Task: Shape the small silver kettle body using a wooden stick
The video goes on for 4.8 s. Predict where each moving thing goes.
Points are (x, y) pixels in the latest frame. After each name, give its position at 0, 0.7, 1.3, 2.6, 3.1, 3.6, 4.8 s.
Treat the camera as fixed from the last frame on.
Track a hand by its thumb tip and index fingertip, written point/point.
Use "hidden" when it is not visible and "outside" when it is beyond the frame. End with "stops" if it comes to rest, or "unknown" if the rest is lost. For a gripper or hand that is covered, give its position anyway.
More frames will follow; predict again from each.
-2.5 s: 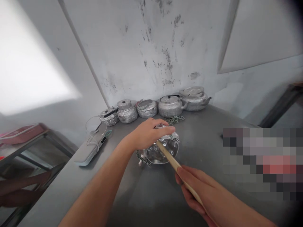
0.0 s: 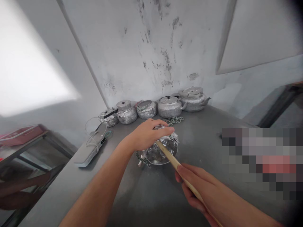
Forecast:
wooden-handled hammer: (181, 172) (181, 172) (181, 173) (180, 175) (181, 173) (175, 173) (180, 184)
left hand: (174, 128)/(171, 129) (174, 128)/(172, 129) (174, 129)/(172, 129) (174, 129)/(171, 129) (174, 128)/(169, 129) (172, 128)/(168, 128) (177, 139)/(167, 121)
right hand: (181, 166)/(177, 186) (180, 166)/(177, 186) (180, 167)/(178, 186) (176, 174)/(179, 192) (172, 176)/(179, 188) (168, 176)/(173, 187) (167, 167)/(164, 176)

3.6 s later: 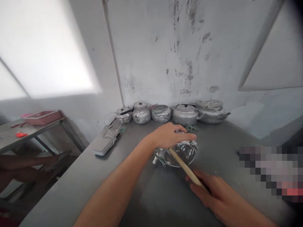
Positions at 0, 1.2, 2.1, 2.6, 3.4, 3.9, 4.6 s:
wooden-handled hammer: (194, 178) (199, 189) (200, 193) (201, 190) stops
left hand: (199, 136)/(188, 135) (202, 147)/(188, 128) (208, 143)/(187, 127) (205, 142)/(186, 127) stops
right hand: (188, 179)/(191, 191) (187, 171)/(182, 179) (183, 179)/(191, 197) (186, 176)/(193, 195) (185, 178)/(194, 194) stops

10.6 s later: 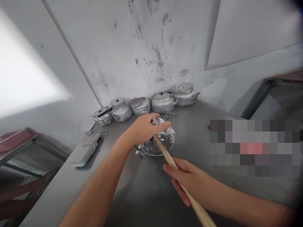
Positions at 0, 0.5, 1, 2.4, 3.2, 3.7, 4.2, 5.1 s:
small dented silver kettle body: (156, 137) (151, 132) (141, 128) hidden hidden (144, 128) (145, 140) (149, 142)
wooden-handled hammer: (176, 170) (175, 167) (181, 127) (180, 167) (177, 156) (188, 151) stops
left hand: (171, 123)/(162, 115) (157, 113)/(150, 110) (128, 106)/(133, 115) unknown
right hand: (164, 165)/(173, 179) (166, 166)/(174, 179) (177, 142)/(184, 148) (167, 156)/(175, 163) (171, 149)/(177, 152) (175, 140)/(184, 151) (172, 143)/(185, 153) (181, 153)/(189, 158)

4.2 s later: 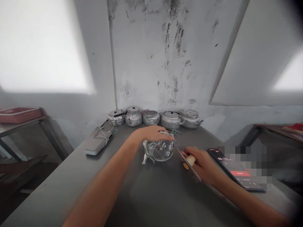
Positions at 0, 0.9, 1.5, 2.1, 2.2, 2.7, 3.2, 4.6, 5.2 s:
small dented silver kettle body: (159, 146) (163, 147) (166, 148) (165, 147) (163, 147) (162, 149) stops
wooden-handled hammer: (192, 160) (189, 164) (190, 171) (187, 172) (184, 171) (184, 173) stops
left hand: (172, 139)/(169, 133) (178, 136)/(175, 138) (181, 135)/(176, 140) (182, 137)/(176, 135) (178, 136)/(174, 135) (179, 142)/(172, 135) (178, 142)/(173, 137) (180, 141)/(176, 139) (179, 141)/(176, 139)
right hand: (181, 153)/(190, 163) (183, 165)/(189, 170) (180, 165)/(184, 173) (181, 170)/(173, 160) (179, 170)/(172, 161) (178, 169)/(170, 161) (177, 170)/(168, 159) stops

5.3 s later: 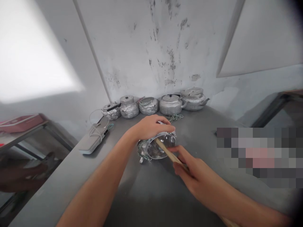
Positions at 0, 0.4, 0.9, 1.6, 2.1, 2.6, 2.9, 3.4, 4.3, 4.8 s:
small dented silver kettle body: (157, 143) (157, 142) (157, 142) (157, 142) (157, 142) (157, 142) (157, 142) (160, 140) (163, 140) (163, 140)
left hand: (175, 129)/(173, 127) (175, 129)/(173, 128) (176, 129)/(173, 128) (175, 128)/(173, 128) (176, 127)/(174, 128) (176, 127)/(173, 128) (176, 126)/(173, 127) (182, 126)/(160, 114) (186, 131)/(171, 117) (186, 133)/(173, 119)
right hand: (174, 162)/(166, 151) (174, 163)/(165, 151) (174, 164)/(165, 152) (174, 163)/(164, 153) (174, 159)/(168, 160) (174, 159)/(168, 157) (174, 159)/(170, 157) (172, 157)/(174, 160) (172, 166)/(177, 176) (173, 165)/(176, 175)

